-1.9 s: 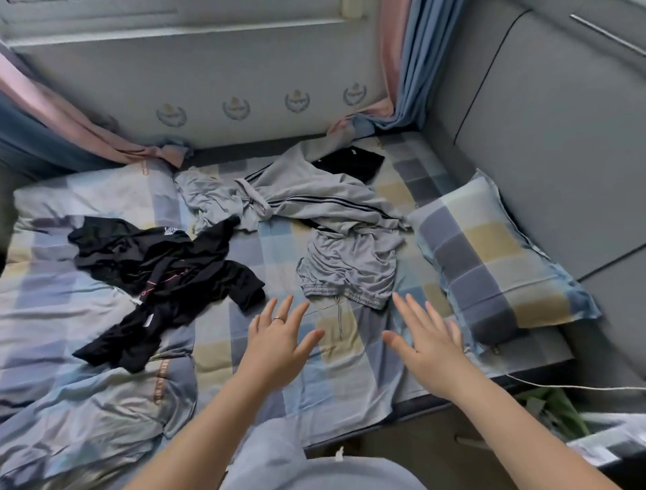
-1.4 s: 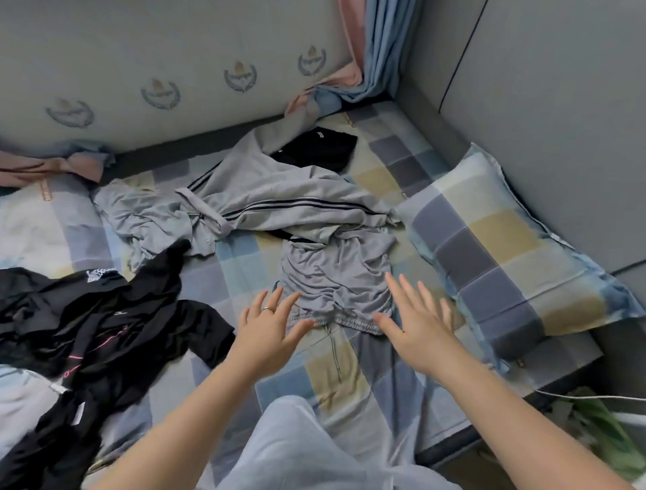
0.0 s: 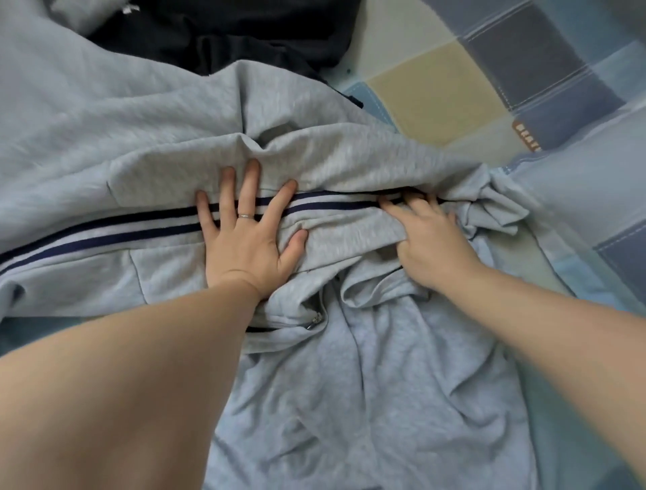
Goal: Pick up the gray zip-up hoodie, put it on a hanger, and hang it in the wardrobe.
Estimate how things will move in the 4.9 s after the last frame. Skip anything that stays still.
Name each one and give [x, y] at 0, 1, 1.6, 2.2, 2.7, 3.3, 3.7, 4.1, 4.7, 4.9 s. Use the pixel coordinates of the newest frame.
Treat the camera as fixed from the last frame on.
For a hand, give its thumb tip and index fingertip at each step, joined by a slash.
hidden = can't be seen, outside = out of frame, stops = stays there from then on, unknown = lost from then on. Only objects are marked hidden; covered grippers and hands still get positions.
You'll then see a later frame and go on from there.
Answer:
gray zip-up hoodie: [232, 182] outside [171, 351] [175, 297] [172, 320] outside hidden hidden hidden hidden
left hand: [302, 227]/[289, 184] outside outside/[307, 430] [291, 381]/[292, 379] [291, 410]/[293, 418] outside unknown
right hand: [405, 236]/[382, 195] outside outside/[445, 441] [385, 327]/[397, 251] [406, 326]/[410, 310] unknown

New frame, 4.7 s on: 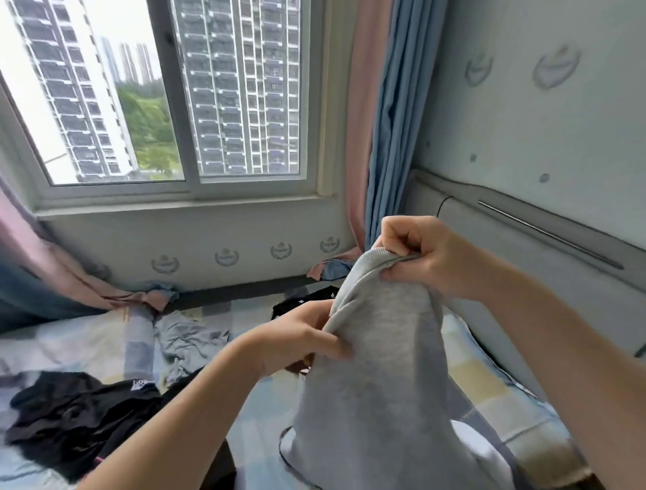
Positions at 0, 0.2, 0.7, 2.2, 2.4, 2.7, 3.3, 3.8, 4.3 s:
gray zip-up hoodie: [378, 389] [304, 391] [198, 375] [167, 431] [198, 428] [217, 452] [234, 489] [217, 471] outside
left hand: [348, 364]/[365, 335] [279, 316]/[274, 315] [153, 350]/[136, 339] [125, 249]/[136, 248] [90, 277]/[117, 272] [108, 313]/[122, 308] [223, 427]/[226, 379] [192, 418]/[185, 414] [137, 377]/[148, 375]
right hand: [380, 278]/[405, 255] [330, 263]/[340, 241] [232, 225]/[223, 213] [212, 342]/[207, 354] [290, 362]/[281, 372] [313, 361]/[294, 360] [258, 304]/[250, 302] [269, 305]/[263, 291] [197, 409]/[195, 395]

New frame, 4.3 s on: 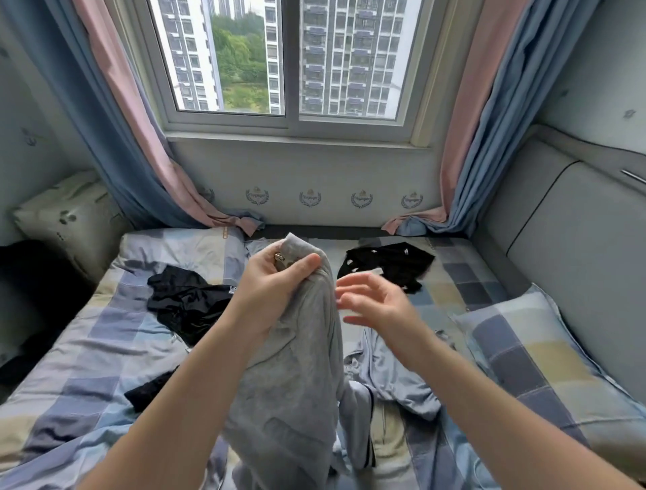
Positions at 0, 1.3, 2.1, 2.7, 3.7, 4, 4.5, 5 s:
gray zip-up hoodie: [293, 374] [372, 395] [314, 382] [285, 398] [348, 387] [341, 382] [333, 372] [308, 410]
left hand: [320, 254]/[318, 259] [374, 383]/[356, 350] [284, 285]/[301, 293] [264, 269]/[288, 278] [334, 383]/[315, 375] [312, 350]/[316, 350] [331, 315]/[328, 305] [289, 322]/[300, 320]
right hand: [344, 298]/[339, 288] [388, 268]/[373, 289] [385, 281]/[388, 277] [298, 402]/[300, 395] [399, 313]/[385, 307] [383, 326]/[369, 322] [373, 354]/[380, 350] [393, 347]/[396, 346]

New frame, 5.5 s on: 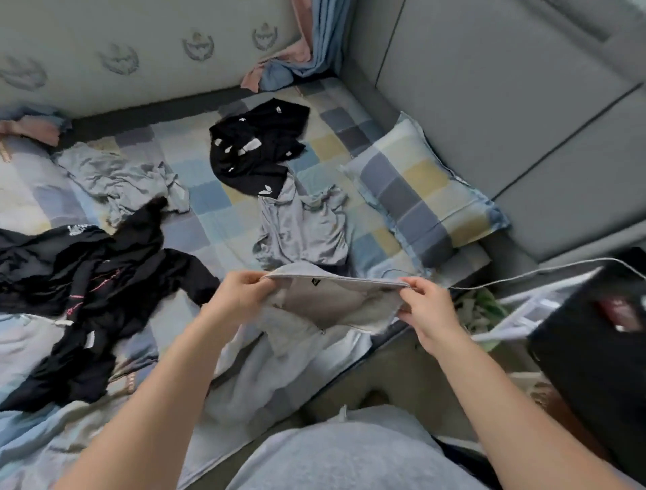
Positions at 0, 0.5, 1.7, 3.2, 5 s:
gray zip-up hoodie: [303, 333] [404, 402] hidden hidden hidden
left hand: [272, 283]/[286, 285] [409, 350]/[417, 358] unknown
right hand: [401, 291]/[391, 283] [533, 418]/[520, 404] unknown

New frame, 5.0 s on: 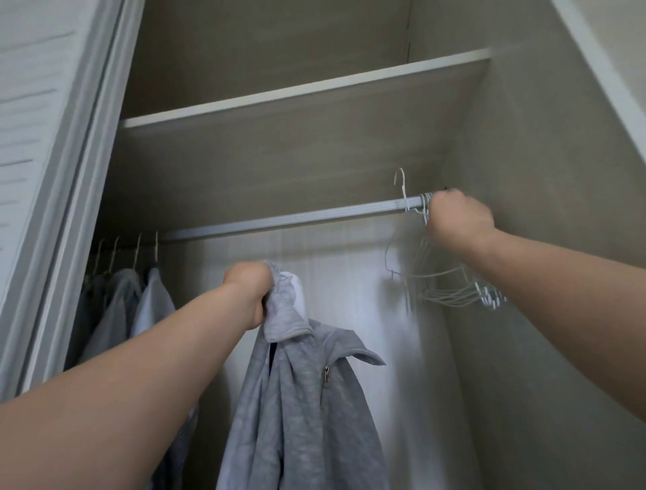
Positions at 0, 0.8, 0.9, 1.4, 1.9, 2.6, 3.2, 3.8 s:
gray zip-up hoodie: [298, 394] outside outside hidden hidden hidden hidden hidden
white wire hanger: [424, 253] [503, 390] [517, 394] hidden hidden hidden hidden hidden
left hand: [268, 277]/[277, 273] [211, 294]/[228, 299] [204, 301]/[226, 310] [282, 206]/[247, 281] unknown
right hand: [444, 214]/[442, 204] [484, 197]/[500, 228] [525, 201]/[510, 223] unknown

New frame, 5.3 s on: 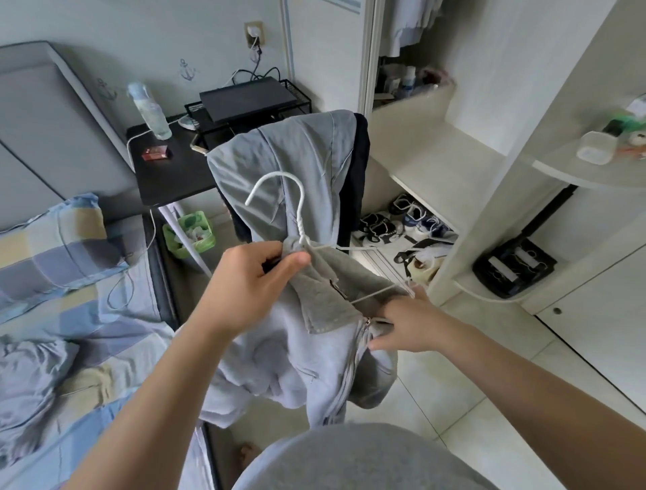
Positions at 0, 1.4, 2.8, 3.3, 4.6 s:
gray zip-up hoodie: [303, 343] [344, 318] [351, 301] [361, 305] [373, 311]
white wire hanger: [313, 268] [328, 243] [349, 232] [377, 234] [379, 244]
left hand: [306, 252]/[269, 283] [316, 227]/[287, 262] [346, 225]/[303, 250] [291, 229]/[301, 237] [300, 236]/[313, 240]
right hand: [368, 337]/[381, 331] [381, 266]/[361, 250] [374, 244]/[369, 242] [414, 217]/[421, 234] [414, 237]/[402, 249]

